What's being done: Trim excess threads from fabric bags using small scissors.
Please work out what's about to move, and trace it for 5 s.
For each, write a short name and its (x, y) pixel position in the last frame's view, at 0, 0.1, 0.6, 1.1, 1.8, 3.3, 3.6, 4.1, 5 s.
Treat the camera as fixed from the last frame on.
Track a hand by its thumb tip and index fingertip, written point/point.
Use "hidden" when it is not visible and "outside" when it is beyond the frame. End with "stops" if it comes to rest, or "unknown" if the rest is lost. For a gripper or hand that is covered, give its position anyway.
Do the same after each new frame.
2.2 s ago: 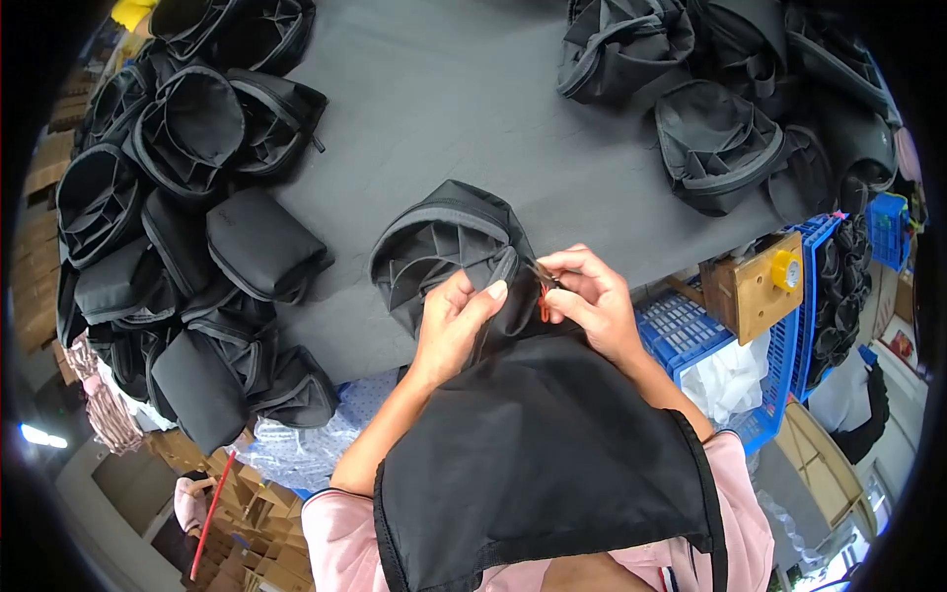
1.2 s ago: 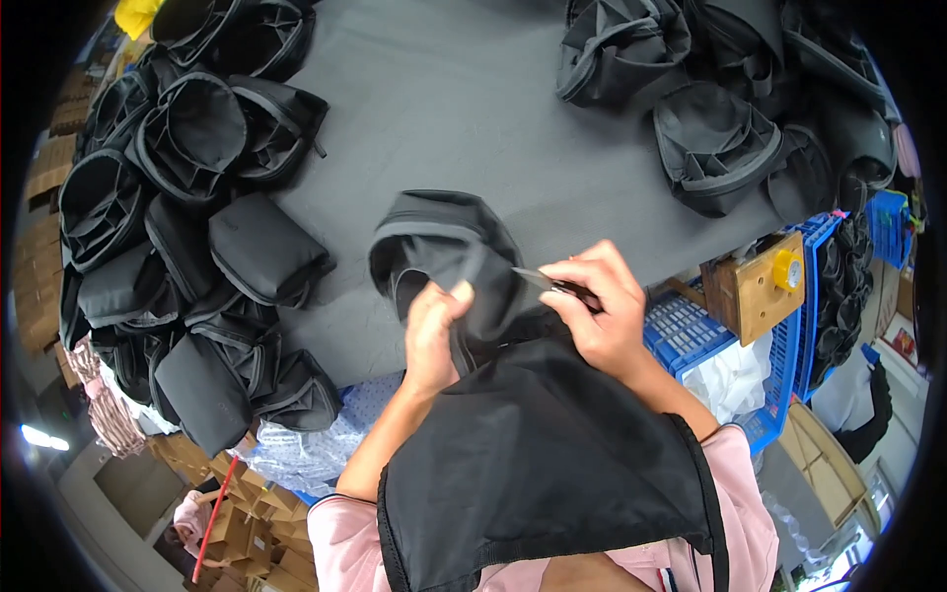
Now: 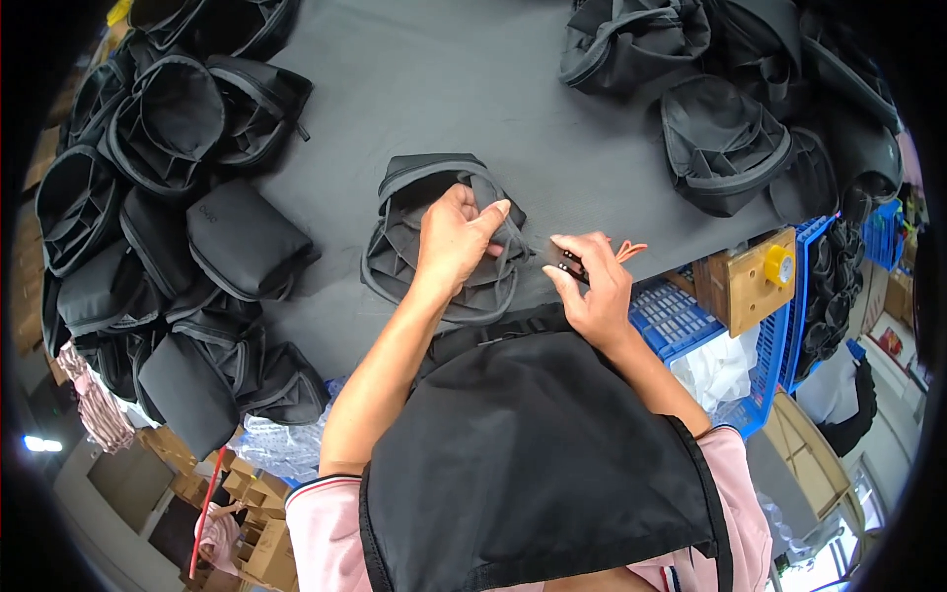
small thread snips with orange loop: (568, 265) (561, 260) (546, 250) (545, 246) (550, 215) (518, 206) (595, 197) (563, 263) (566, 291)
black zippered fabric pouch: (442, 238) (444, 237) (443, 237) (442, 239) (445, 219) (448, 230) (456, 233) (480, 280) (489, 271)
left hand: (504, 202)/(485, 216) (506, 202)/(485, 218) (505, 199)/(487, 214) (501, 196)/(487, 215) (503, 225)/(486, 222) (533, 255)/(512, 239) (536, 238)/(509, 221) (529, 297)/(518, 282) (508, 239)/(504, 246)
right hand: (549, 267)/(561, 239) (545, 266)/(556, 239) (544, 254)/(545, 235) (541, 251)/(541, 233) (523, 229)/(529, 221) (535, 200)/(536, 187) (564, 206)/(582, 182) (563, 272)/(565, 247) (558, 299)/(563, 276)

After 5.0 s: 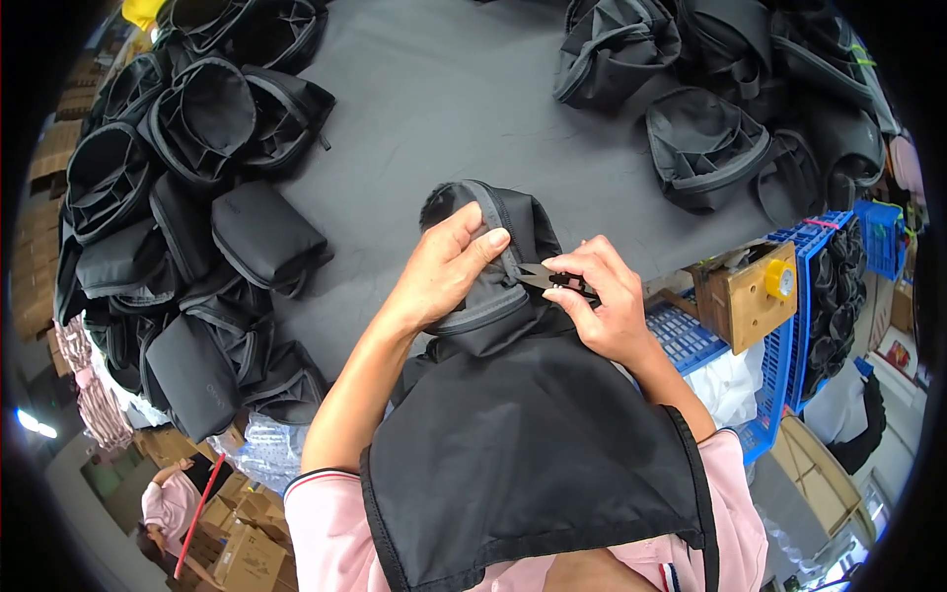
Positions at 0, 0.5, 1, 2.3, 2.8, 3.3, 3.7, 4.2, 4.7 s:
small thread snips with orange loop: (558, 280) (549, 275) (594, 253) (662, 68) (554, 239) (535, 249) (527, 241) (515, 236) (530, 269)
black zippered fabric pouch: (488, 268) (495, 259) (451, 205) (214, 51) stops
black zippered fabric pouch: (616, 52) (616, 52) (616, 52) (583, 88) (417, 232) stops
left hand: (504, 231)/(501, 239) (501, 221)/(505, 226) (358, 167)/(392, 156) (288, 47)/(274, 51) (478, 244)/(463, 243) (480, 234)/(456, 251) (481, 238)/(458, 253) (485, 239)/(461, 253) (480, 232)/(461, 237)
right hand: (551, 288)/(555, 265) (550, 286)/(557, 263) (575, 261)/(583, 230) (636, 84)/(632, 66) (526, 236)/(523, 240) (516, 253)/(521, 244) (516, 249)/(520, 233) (519, 244)/(521, 230) (521, 271)/(525, 258)

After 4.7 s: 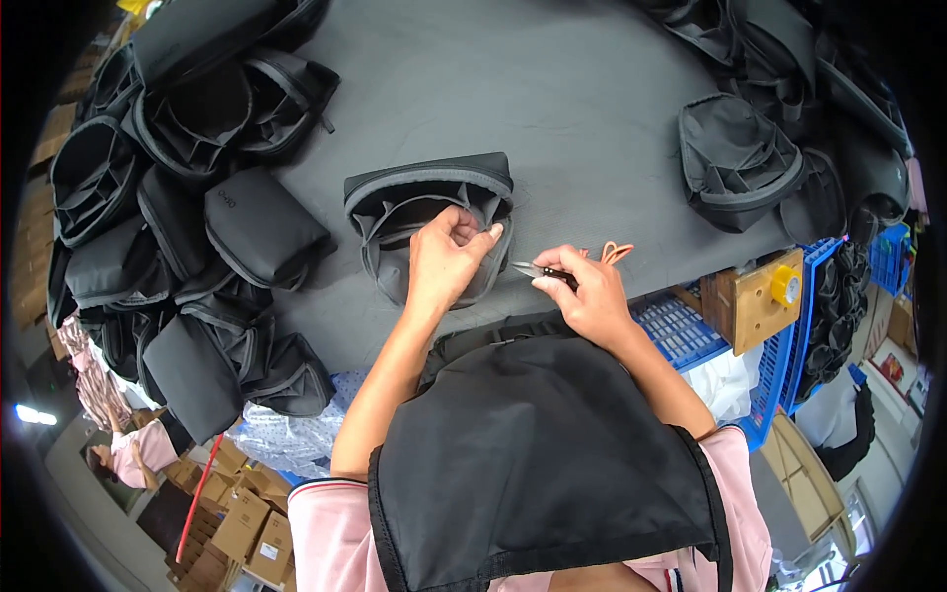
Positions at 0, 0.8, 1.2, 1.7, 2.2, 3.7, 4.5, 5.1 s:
small thread snips with orange loop: (549, 274) (528, 270) (512, 241) (538, 236) (561, 275) (566, 264) (540, 187) (550, 251)
black zippered fabric pouch: (429, 226) (429, 227) (421, 220) (450, 240) (450, 240) (454, 262) (452, 249) (453, 251)
left hand: (497, 230)/(476, 234) (501, 228)/(478, 230) (488, 285)/(469, 244) (520, 299)/(513, 289) (529, 288)/(518, 264) (492, 263)/(503, 259) (522, 211)/(501, 218) (527, 209)/(504, 219)
right hand: (539, 276)/(544, 261) (530, 281)/(534, 261) (500, 251)/(493, 231) (526, 255)/(524, 241) (554, 287)/(558, 261) (556, 281)/(559, 254) (515, 196)/(518, 184) (554, 260)/(556, 240)

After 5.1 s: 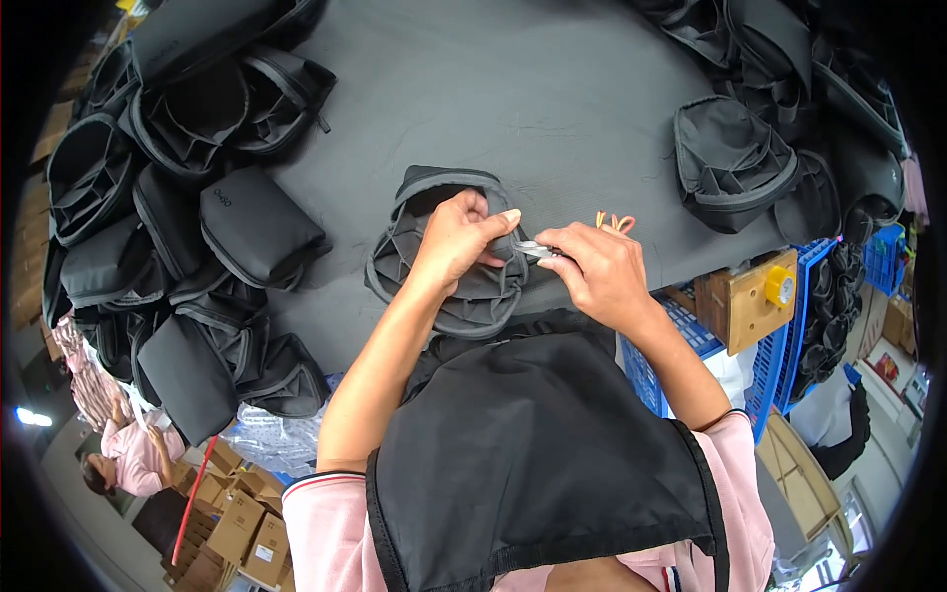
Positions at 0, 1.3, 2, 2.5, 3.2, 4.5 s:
small thread snips with orange loop: (543, 252) (550, 256) (549, 255) (571, 262) (552, 252) (564, 227)
left hand: (521, 210)/(498, 220) (520, 208)/(493, 218) (519, 207)/(494, 218) (513, 202)/(492, 223) (534, 291)/(499, 260) (520, 252)/(495, 248)
right hand: (548, 260)/(550, 240) (551, 265)/(553, 246) (550, 264)/(550, 242) (548, 269)/(556, 248) (527, 256)/(538, 240) (536, 249)/(538, 240)

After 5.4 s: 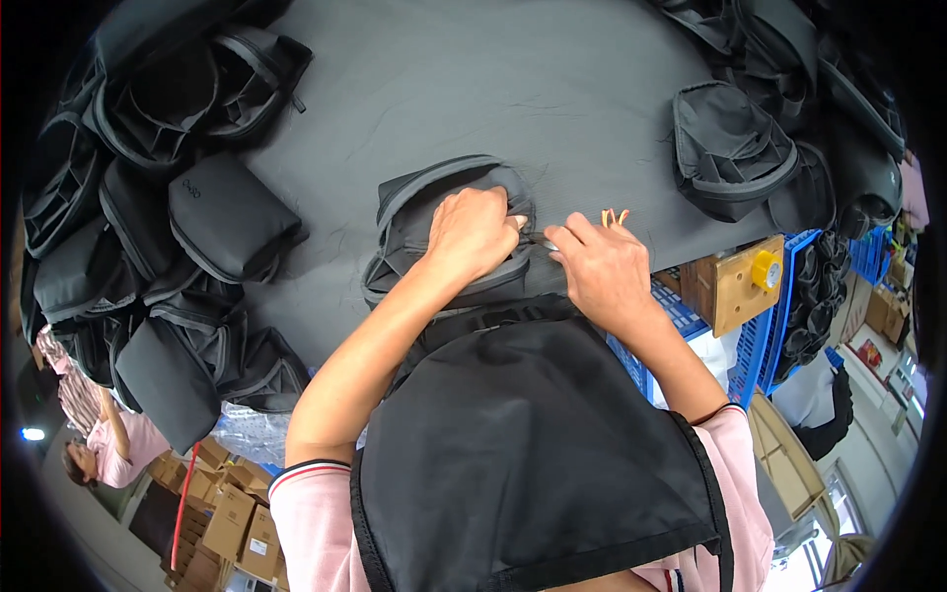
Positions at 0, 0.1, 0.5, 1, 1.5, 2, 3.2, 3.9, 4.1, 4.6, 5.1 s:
small thread snips with orange loop: (552, 244) (551, 243) (558, 251) (581, 241) (527, 217) (585, 248) (581, 292) (595, 314) (589, 311) (589, 256) (752, 243)
black zippered fabric pouch: (450, 232) (448, 232) (450, 235) (445, 243) (442, 252) (478, 269) (473, 290) (501, 276) (517, 271) hidden hidden
left hand: (517, 222)/(492, 222) (518, 221)/(492, 221) (519, 222)/(494, 221) (519, 239)/(492, 232) (518, 261)/(491, 244) (544, 265)/(522, 250) (522, 260)/(494, 262) (513, 256)/(501, 256) (519, 245)/(533, 231) unknown
right hand: (560, 257)/(554, 235) (559, 254)/(557, 239) (564, 260)/(561, 241) (554, 252)/(562, 228) (512, 226)/(524, 207) (562, 253)/(579, 228) (569, 300)/(576, 274) (566, 308)/(573, 293) (582, 315)/(592, 300) (569, 269)/(578, 237) (756, 224)/(751, 214)

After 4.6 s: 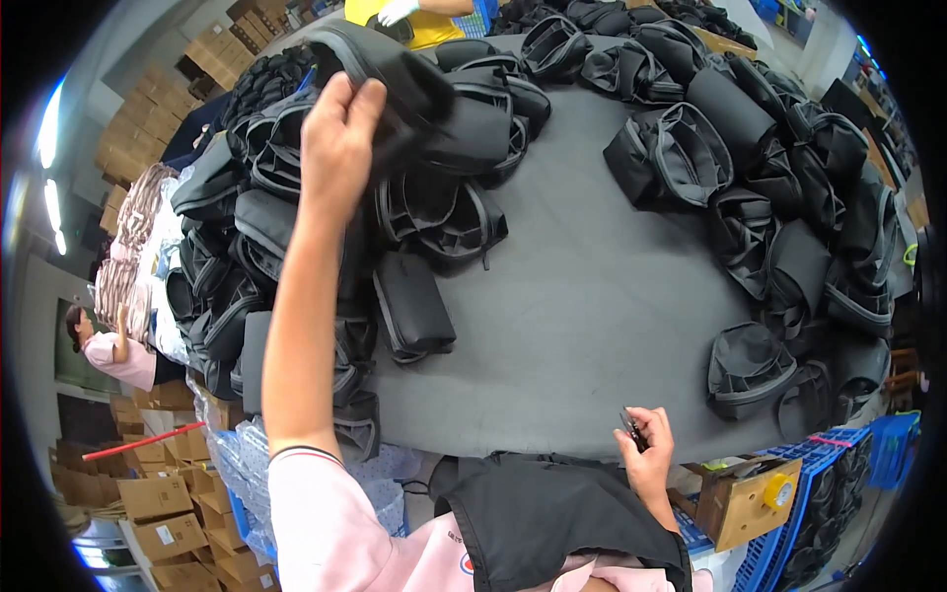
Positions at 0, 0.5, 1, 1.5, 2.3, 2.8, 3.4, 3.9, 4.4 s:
small thread snips with orange loop: (633, 431) (746, 433) (776, 386) (680, 365) (606, 415) (602, 412) (606, 416) (607, 415) (603, 426)
black zippered fabric pouch: (382, 92) (366, 76) stops
black zippered fabric pouch: (750, 370) (750, 370) (750, 373) (626, 366) (537, 357) (539, 361) (541, 362) (545, 363) (552, 359)
left hand: (381, 87)/(376, 100) (350, 138)/(338, 113) (627, 300)/(653, 272) (625, 423)/(625, 404) (576, 378)/(565, 357) (579, 384)/(562, 368) (583, 384)/(566, 369) (583, 389)/(565, 374) (596, 380)/(587, 356)
right hand: (618, 437)/(630, 417) (750, 419)/(749, 414) (768, 379)/(782, 377) (665, 367)/(658, 347) (596, 414)/(599, 404) (601, 417)/(607, 406) (602, 422)/(610, 410) (607, 423)/(613, 414) (593, 428)/(603, 416)

